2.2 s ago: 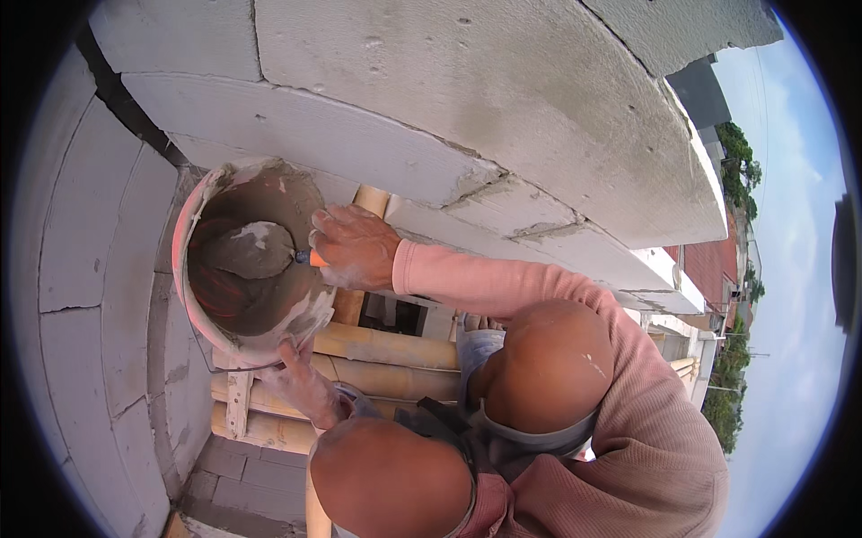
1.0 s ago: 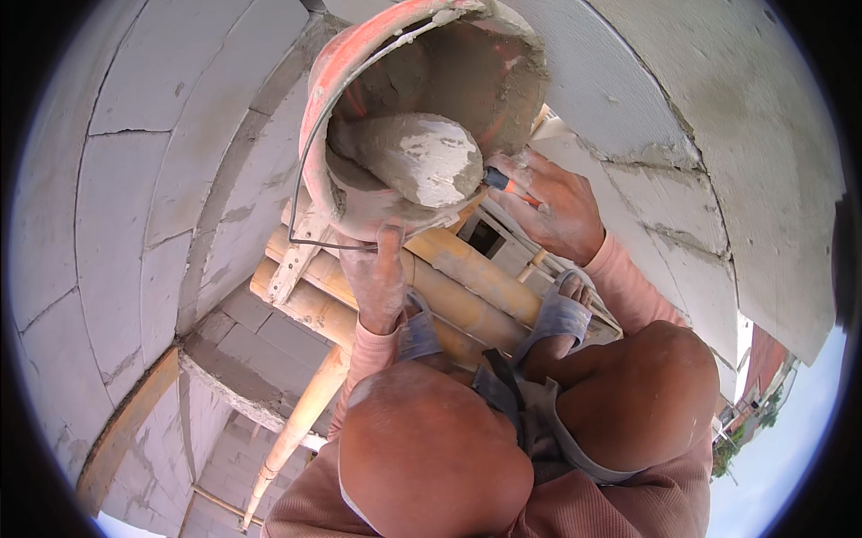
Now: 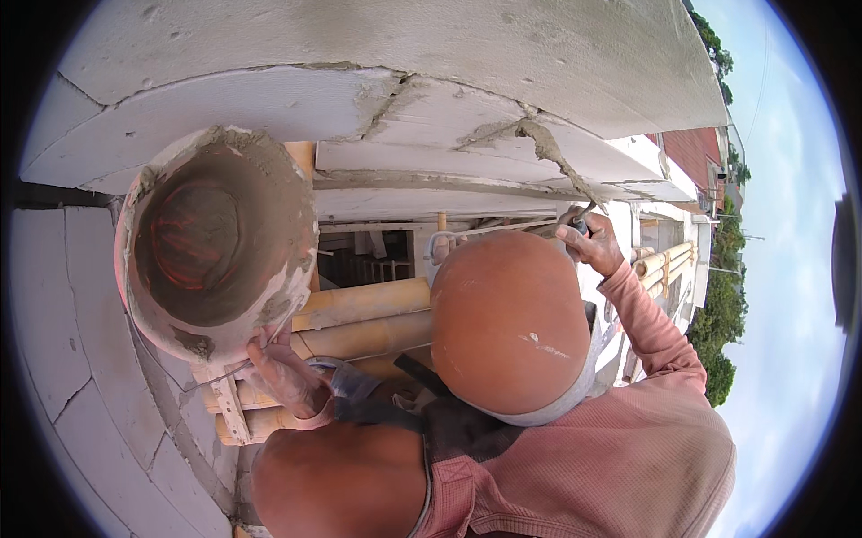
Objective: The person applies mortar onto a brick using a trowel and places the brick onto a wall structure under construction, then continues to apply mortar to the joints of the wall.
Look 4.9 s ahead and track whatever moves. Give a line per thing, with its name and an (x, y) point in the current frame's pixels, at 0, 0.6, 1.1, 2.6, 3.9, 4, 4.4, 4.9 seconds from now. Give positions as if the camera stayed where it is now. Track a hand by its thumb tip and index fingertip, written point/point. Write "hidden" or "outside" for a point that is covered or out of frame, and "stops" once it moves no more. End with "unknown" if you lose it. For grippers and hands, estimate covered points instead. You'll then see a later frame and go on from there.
orange plastic mortar bucket: (215, 245) (218, 254) (233, 244) (251, 238) (265, 241) (263, 246) (272, 244) (264, 240)
trowel with orange and black handle: (566, 172) (627, 158) (626, 130) (361, 266) (565, 127) (583, 126) (553, 112) (526, 130)
left hand: (251, 341)/(241, 323) (249, 347)/(242, 329) (255, 345)/(253, 324) (271, 320)/(260, 309) (268, 330)/(257, 323) (269, 330)/(259, 325) (272, 329)/(263, 323) (264, 327)/(256, 318)
right hand: (555, 228)/(562, 231) (627, 203)/(639, 210) (631, 181)/(639, 182) (426, 276)/(415, 262) (584, 180)/(582, 182) (593, 185)/(592, 184) (581, 161)/(578, 165) (554, 192)/(550, 184)

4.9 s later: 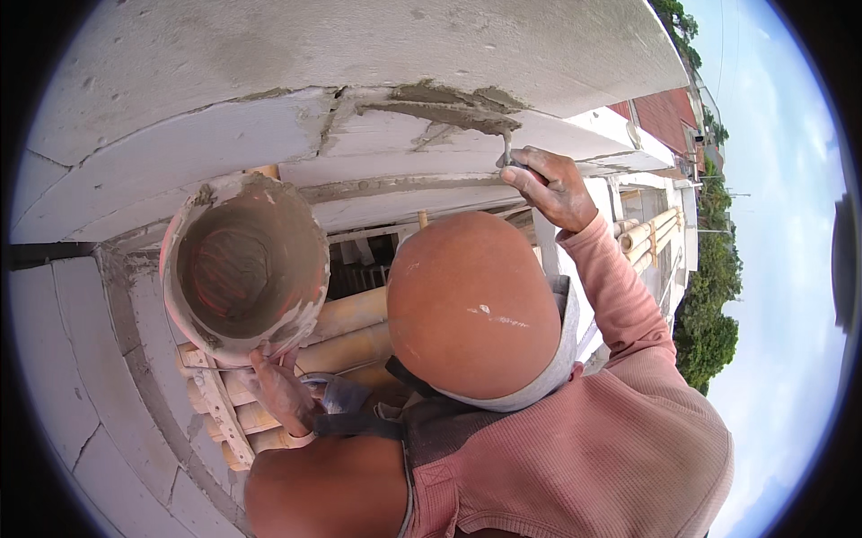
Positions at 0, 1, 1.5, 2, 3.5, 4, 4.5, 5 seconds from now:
orange plastic mortar bucket: (245, 266) (252, 272) (231, 284) (235, 282) (246, 285) (245, 288) (240, 287) (238, 285)
trowel with orange and black handle: (478, 121) (282, 282) (252, 299) (526, 169) (593, 152) (623, 133) (588, 129) (583, 113)
left hand: (256, 351)/(248, 343) (279, 352)/(255, 347) (276, 358)/(254, 356) (265, 366)/(271, 353) (268, 367)/(260, 356) (264, 370)/(266, 360) (258, 370)/(254, 355) (262, 369)/(261, 355)
right hand: (515, 177)/(510, 170) (330, 241)/(315, 233) (313, 288)/(294, 271) (548, 224)/(546, 216) (611, 183)/(618, 173) (638, 169)/(637, 164) (612, 161)/(611, 162) (619, 155)/(621, 141)

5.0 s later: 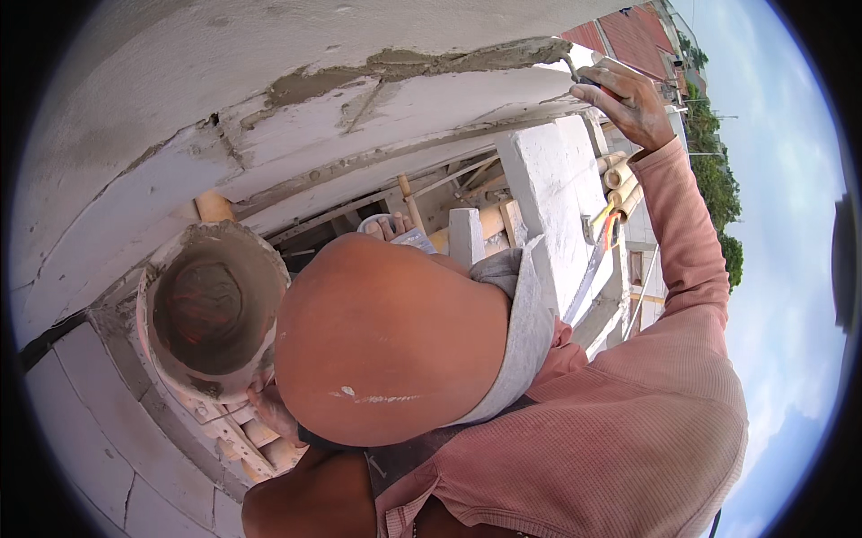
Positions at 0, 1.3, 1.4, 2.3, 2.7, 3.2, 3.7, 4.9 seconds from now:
orange plastic mortar bucket: (213, 309) (195, 306) (191, 301) (203, 303) (197, 304) (186, 311) (175, 301) (200, 285)
trowel with orange and black handle: (536, 54) (238, 247) (207, 259) (219, 312) (204, 307) (215, 333) (227, 224) (226, 136)
left hand: (254, 385)/(252, 370) (244, 364)/(233, 366) (244, 358)/(232, 358) (250, 353)/(236, 349) (244, 354)/(229, 353) (244, 360)/(225, 360) (237, 345)/(223, 346) (252, 339)/(240, 335)
right hand: (586, 98)/(587, 81) (309, 240)/(292, 227) (265, 260)/(254, 250) (266, 281)/(234, 281) (253, 268)/(223, 271) (240, 279)/(217, 281) (274, 258)/(266, 251) (267, 197)/(269, 187)

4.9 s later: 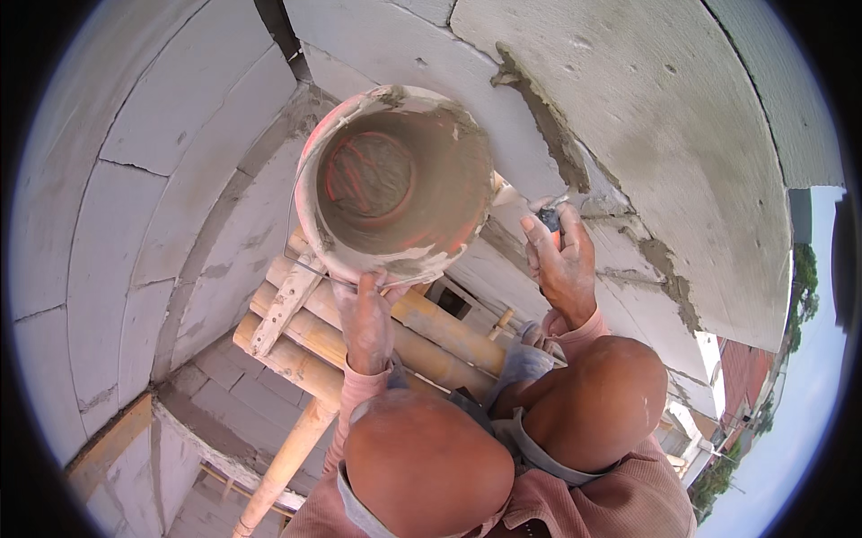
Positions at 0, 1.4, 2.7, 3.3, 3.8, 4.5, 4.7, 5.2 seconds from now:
orange plastic mortar bucket: (395, 186) (369, 203) (384, 207) (399, 195) (397, 199) (374, 172) (347, 178) (342, 168)
trowel with orange and black handle: (563, 155) (567, 160) (592, 200) (465, 194) (422, 189) (417, 186) (367, 240) (408, 183)
left hand: (371, 268)/(362, 251) (350, 286)/(339, 266) (359, 288)/(345, 267) (367, 282)/(360, 263) (362, 281)/(359, 265) (367, 274)/(348, 253) (353, 279)/(318, 249) (336, 265)/(326, 242)
right hand: (531, 223)/(535, 218) (547, 226)/(543, 214) (588, 262)/(579, 259) (500, 264)/(499, 239) (455, 260)/(453, 235) (482, 217)/(470, 183) (433, 249)/(420, 218) (452, 252)/(449, 226)

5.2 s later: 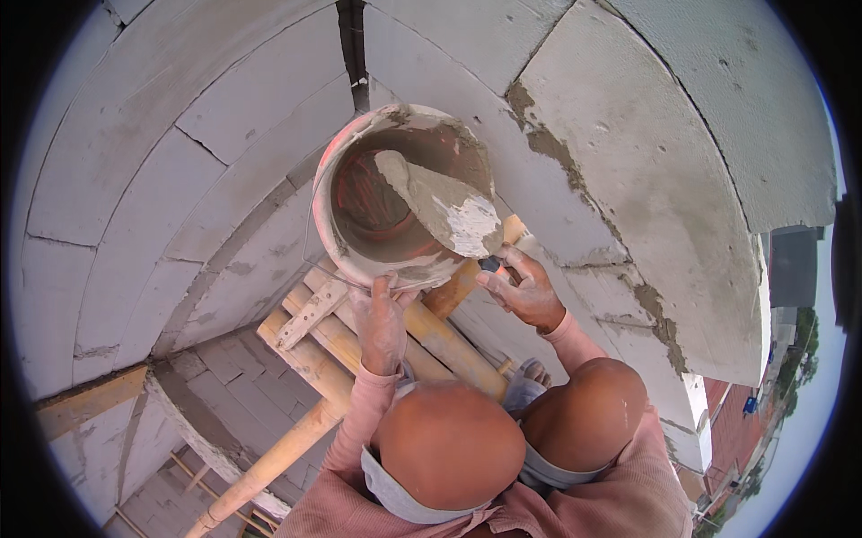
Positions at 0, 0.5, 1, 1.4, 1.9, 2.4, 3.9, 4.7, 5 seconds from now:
orange plastic mortar bucket: (403, 196) (400, 202) (396, 208) (389, 213) (387, 216) (391, 216) (359, 190) (217, 273) (210, 334)
trowel with orange and black handle: (455, 218) (566, 186) (520, 157) (532, 153) (547, 147) (531, 125) (455, 235) (342, 55) (332, 39)
left hand: (385, 275)/(376, 255) (376, 273)/(376, 260) (377, 284)/(364, 264) (369, 292)/(361, 273) (367, 293)/(363, 276) (373, 294)/(359, 273) (305, 243)/(299, 211) (220, 345)/(212, 329) (222, 402)/(211, 383)
right hand: (484, 278)/(482, 259) (577, 249)/(559, 239) (509, 222)/(508, 211) (518, 218)/(524, 206) (545, 206)/(534, 198) (522, 190)/(519, 176) (495, 252)/(496, 248) (357, 112)/(341, 123) (325, 88)/(321, 91)

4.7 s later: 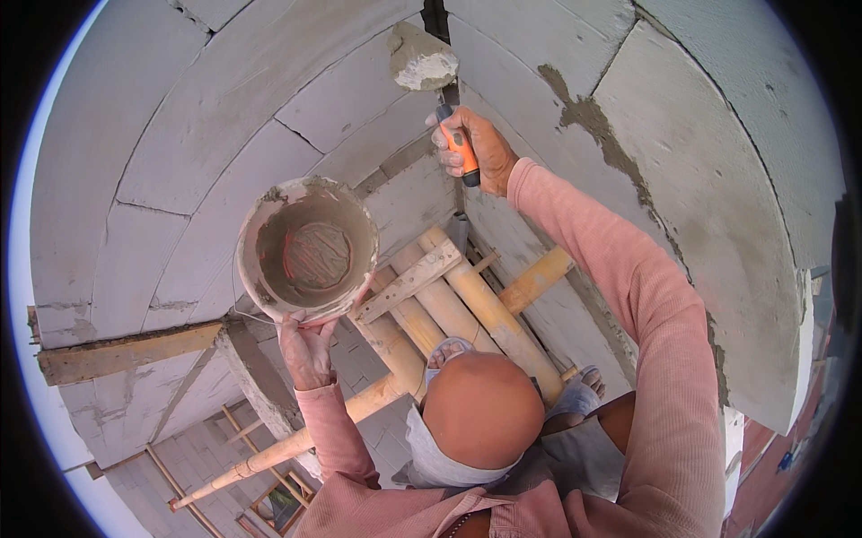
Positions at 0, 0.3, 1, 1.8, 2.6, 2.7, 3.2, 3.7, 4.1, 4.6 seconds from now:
orange plastic mortar bucket: (307, 250) (293, 302) (291, 309) (364, 226) (353, 216) (355, 207) (327, 262) (325, 279) stops
trowel with orange and black handle: (428, 67) (418, 48) (356, 42) (373, 208) (326, 248) (331, 239) (262, 146) (259, 66) (254, 71) (321, 25)
left hand: (301, 313)/(296, 298) (293, 362)/(285, 344) (293, 367)/(283, 348) (336, 288)/(321, 271) (351, 294)/(343, 282) (351, 284)/(346, 270) (341, 323)/(337, 308) (341, 342)/(336, 327) stops
right hand: (444, 121)/(429, 128) (414, 93)/(410, 96) (311, 108)/(319, 97) (432, 224)/(422, 206) (368, 270)/(377, 280) (370, 267)/(376, 278) (322, 178)/(313, 161) (288, 121)/(288, 96) (301, 113)/(297, 83) (349, 76)/(351, 52)

